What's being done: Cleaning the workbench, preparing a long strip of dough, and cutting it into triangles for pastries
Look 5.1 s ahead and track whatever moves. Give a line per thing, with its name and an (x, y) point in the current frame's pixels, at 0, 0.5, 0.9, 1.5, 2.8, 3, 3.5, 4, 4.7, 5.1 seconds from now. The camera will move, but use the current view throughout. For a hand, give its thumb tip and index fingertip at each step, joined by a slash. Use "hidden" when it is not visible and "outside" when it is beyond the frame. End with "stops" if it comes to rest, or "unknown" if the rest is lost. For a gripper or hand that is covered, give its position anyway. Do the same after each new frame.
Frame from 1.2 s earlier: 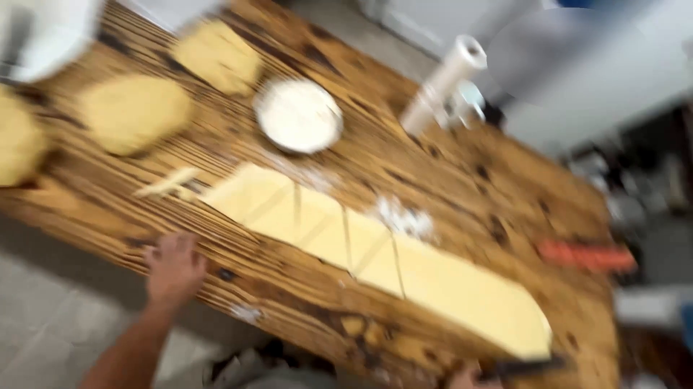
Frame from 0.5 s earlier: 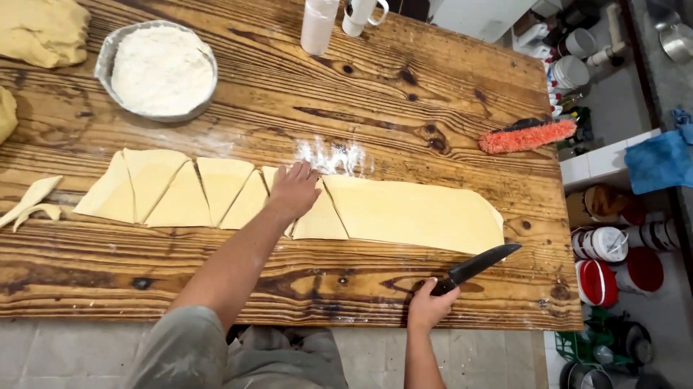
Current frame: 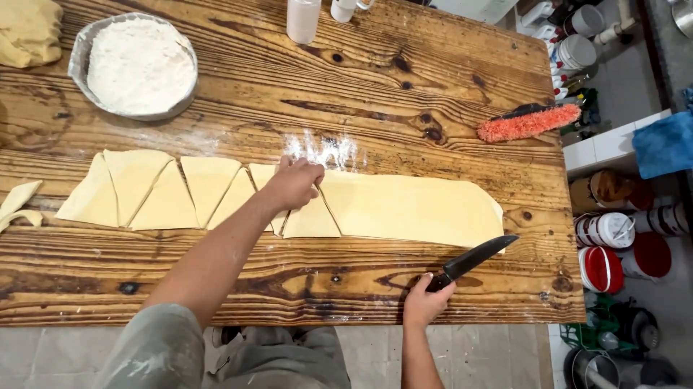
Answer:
black kitchen knife: (469, 260) (467, 258) (467, 261) (377, 219) (341, 201) (334, 218) (382, 228) (394, 199) (401, 210) (394, 206)
left hand: (315, 192)/(315, 189) (321, 250)/(330, 219) (325, 230)/(317, 193) (340, 193)/(338, 167) (349, 197)/(356, 174) (348, 198)/(355, 176) (346, 253)/(352, 214) (362, 241)/(360, 217) (384, 209)/(369, 187) (383, 214)/(370, 190)
right hand: (431, 275)/(443, 276) (429, 274)/(449, 273) (427, 276)/(443, 275) (371, 251)/(386, 231) (317, 237)/(341, 214) (319, 252)/(339, 225) (373, 267)/(389, 236) (405, 233)/(398, 201) (418, 238)/(404, 208) (406, 236)/(398, 208)

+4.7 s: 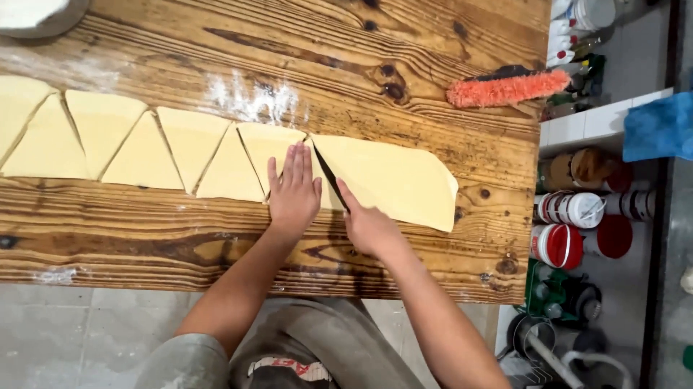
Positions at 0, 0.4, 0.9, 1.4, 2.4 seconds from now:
black kitchen knife: (331, 182) (324, 176) (360, 174) (348, 158) (375, 188)
left hand: (320, 176)/(308, 149) (320, 181)/(310, 152) (328, 173)/(327, 141) (347, 163)/(355, 136) (350, 201)/(359, 166)
right hand: (345, 215)/(337, 179) (333, 212)/(331, 177) (346, 212)/(365, 180) (327, 192)/(352, 163) (363, 225)/(383, 194)

